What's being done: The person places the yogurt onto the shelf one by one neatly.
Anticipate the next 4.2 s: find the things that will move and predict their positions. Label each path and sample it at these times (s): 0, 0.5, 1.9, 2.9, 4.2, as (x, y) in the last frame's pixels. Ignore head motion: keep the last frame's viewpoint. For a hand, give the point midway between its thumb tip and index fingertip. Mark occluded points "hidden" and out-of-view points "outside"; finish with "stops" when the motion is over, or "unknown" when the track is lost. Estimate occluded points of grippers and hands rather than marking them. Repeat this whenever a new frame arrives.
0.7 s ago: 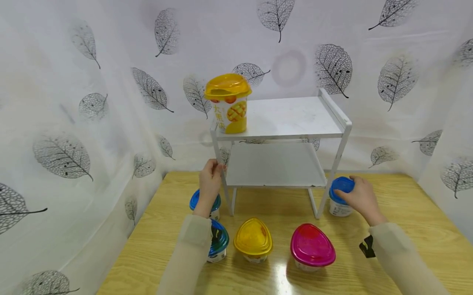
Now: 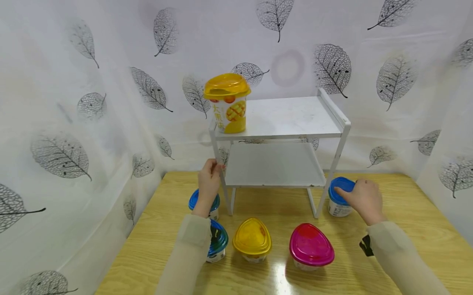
right hand: (346, 190) (344, 188) (341, 186) (338, 184) (343, 186)

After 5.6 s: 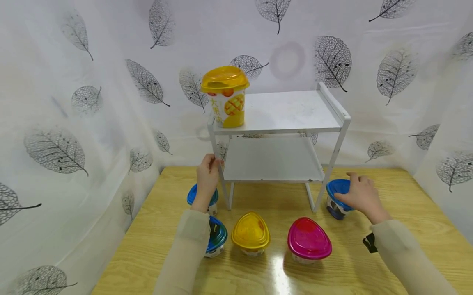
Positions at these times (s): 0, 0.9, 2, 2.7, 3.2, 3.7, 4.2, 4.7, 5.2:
right hand: (342, 185) (343, 184) (342, 188) (346, 184) (358, 194) (355, 202) (346, 202) stops

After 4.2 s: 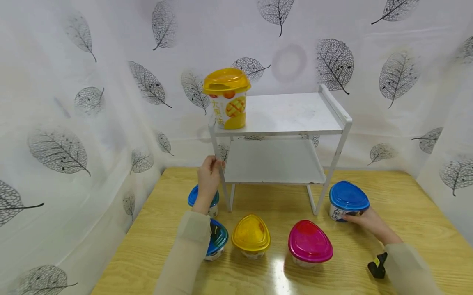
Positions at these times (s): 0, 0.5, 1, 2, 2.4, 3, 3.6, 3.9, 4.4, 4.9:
blue-lidded blackberry yogurt cup: (347, 201) (347, 201) (345, 200) (361, 189) (371, 179) (392, 167) (393, 153) (381, 138) (340, 109) (316, 99)
right hand: (348, 205) (346, 205) (344, 204) (362, 191) (366, 181) (384, 168) (383, 153) (370, 140) (332, 113) (312, 105)

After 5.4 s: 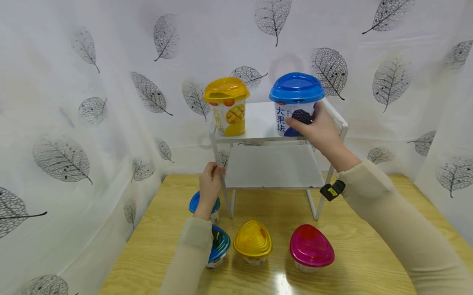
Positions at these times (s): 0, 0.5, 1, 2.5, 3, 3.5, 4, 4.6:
blue-lidded blackberry yogurt cup: (296, 105) (287, 106) hidden (275, 103) stops

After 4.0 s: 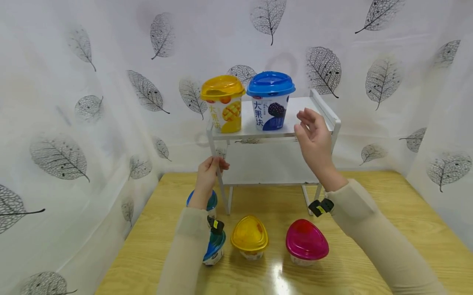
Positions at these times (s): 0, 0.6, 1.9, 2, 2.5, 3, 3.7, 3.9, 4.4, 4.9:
right hand: (300, 117) (283, 204) (297, 237) (297, 236) (294, 229) (296, 233) (298, 228) (300, 230) (303, 232) (301, 228)

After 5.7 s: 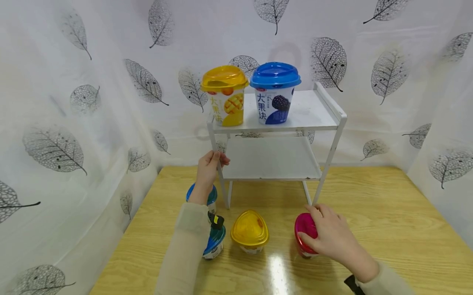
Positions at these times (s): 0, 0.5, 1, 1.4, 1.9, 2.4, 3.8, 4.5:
right hand: (302, 222) (305, 226) (307, 225) (309, 224) (311, 227) (310, 228) (324, 237) (318, 239)

